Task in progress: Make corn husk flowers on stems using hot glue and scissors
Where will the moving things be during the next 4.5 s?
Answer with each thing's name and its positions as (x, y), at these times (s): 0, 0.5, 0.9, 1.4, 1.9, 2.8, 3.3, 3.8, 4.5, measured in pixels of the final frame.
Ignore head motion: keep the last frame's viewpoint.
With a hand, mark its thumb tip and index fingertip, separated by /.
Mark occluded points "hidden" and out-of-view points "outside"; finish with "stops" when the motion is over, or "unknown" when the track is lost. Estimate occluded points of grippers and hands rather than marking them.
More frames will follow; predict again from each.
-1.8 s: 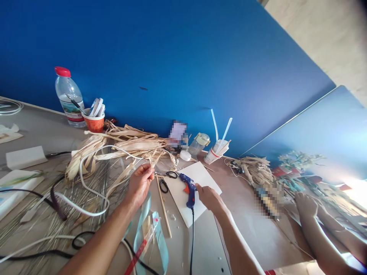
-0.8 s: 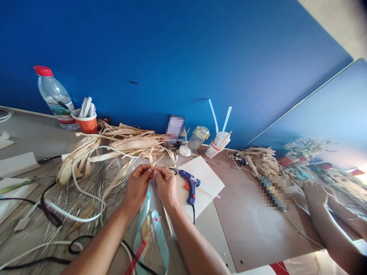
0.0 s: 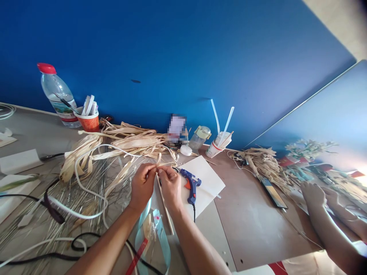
small corn husk flower piece: (158, 164) (159, 166) (159, 166) (157, 166) (158, 166) (158, 166) (159, 166) (160, 167) (165, 170)
left hand: (155, 169)/(158, 167) (156, 170)/(160, 168) (158, 169)/(157, 169) (157, 169)/(156, 168) (156, 170)/(156, 170) (157, 171)/(159, 171) (162, 170)/(160, 172) (164, 172)/(163, 173) (164, 174)/(164, 174)
right hand: (161, 170)/(155, 169) (163, 170)/(158, 173) (163, 170)/(157, 171) (161, 171)/(156, 170) (162, 172)/(155, 171) (161, 170)/(160, 171) (161, 169)/(161, 169) (161, 170)/(164, 165) (169, 168)/(169, 173)

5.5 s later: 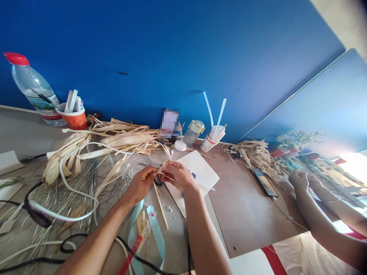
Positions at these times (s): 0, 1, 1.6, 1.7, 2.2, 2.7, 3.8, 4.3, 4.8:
right hand: (162, 166)/(164, 170) (167, 160)/(169, 167) (159, 169)/(162, 174) (160, 170)/(163, 175) (172, 165)/(175, 174) (161, 169)/(162, 174) (168, 173)/(164, 174) (170, 174)/(164, 174) (173, 169)/(171, 171)

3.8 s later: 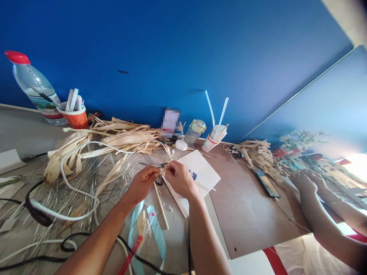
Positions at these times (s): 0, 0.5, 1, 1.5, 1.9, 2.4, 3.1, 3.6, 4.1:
black-handled scissors: (159, 179) (159, 179) (159, 179) (159, 179) (159, 179) (154, 173) (151, 172) (152, 168) (145, 168)
small corn husk flower piece: (162, 172) (163, 173) (162, 166) (156, 163) (144, 157) (144, 159) (140, 157) stops
left hand: (158, 173)/(161, 176) (159, 174)/(163, 177) (158, 172)/(160, 174) (154, 168)/(156, 169) (147, 162)/(148, 163) (145, 162)/(145, 164) (144, 162)/(145, 165) (143, 161)/(144, 166) (143, 161)/(142, 161)
right hand: (169, 173)/(165, 174) (170, 174)/(165, 174) (174, 168)/(171, 171) (165, 163)/(163, 167) (165, 169)/(161, 167) (162, 173)/(161, 166) (161, 175)/(159, 168) (162, 173)/(161, 169) (160, 168)/(158, 167)

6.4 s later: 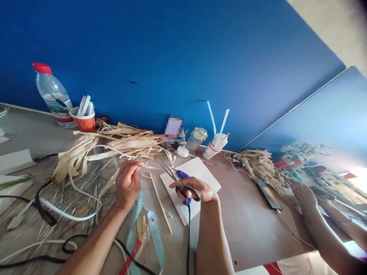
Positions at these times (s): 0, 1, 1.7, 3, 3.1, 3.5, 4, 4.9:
small corn husk flower piece: (148, 167) (154, 170) (154, 171) (154, 170) (154, 170) (155, 170) (155, 170) (147, 163)
left hand: (139, 167)/(143, 166) (144, 170)/(149, 168) (146, 170)/(151, 169) (146, 169)/(149, 167) (146, 169)/(150, 168) (147, 170)/(152, 169) (148, 171)/(152, 170) (149, 168)/(149, 171)
right hand: (188, 195)/(170, 189) (183, 198)/(169, 190) (182, 197)/(168, 190) (186, 197)/(170, 191) (185, 198)/(170, 192) (182, 196)/(170, 194) (181, 196)/(171, 193) (189, 198)/(170, 197)

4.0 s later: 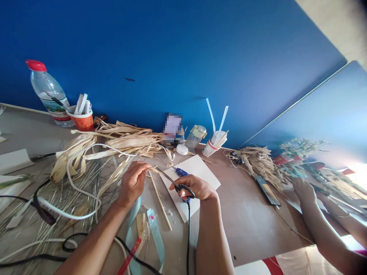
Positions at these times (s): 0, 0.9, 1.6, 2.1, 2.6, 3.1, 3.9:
black-handled scissors: (174, 183) (177, 185) (176, 188) (175, 189) (174, 189) (173, 189) (179, 190)
small corn husk flower piece: (154, 168) (145, 161) (146, 163) (150, 168) stops
right hand: (180, 194)/(170, 191) (188, 196)/(170, 195) (188, 200)/(171, 198) (186, 202)/(171, 202) (185, 200)/(169, 200) (184, 199)/(169, 199) (192, 204)/(173, 201)

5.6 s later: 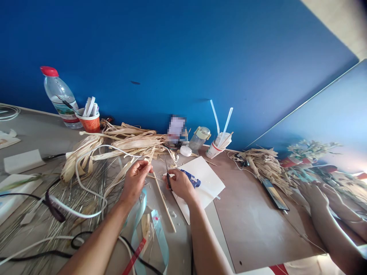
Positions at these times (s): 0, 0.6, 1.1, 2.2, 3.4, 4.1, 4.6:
blue hot glue gun: (192, 180) (192, 180) (192, 180) (192, 180) (196, 166) (173, 178) (170, 178)
right hand: (164, 176)/(165, 174) (162, 178)/(166, 171) (164, 180)/(165, 179) (172, 177)/(172, 182) (201, 170)/(192, 168) (168, 184)/(166, 185) (166, 183)/(162, 178)

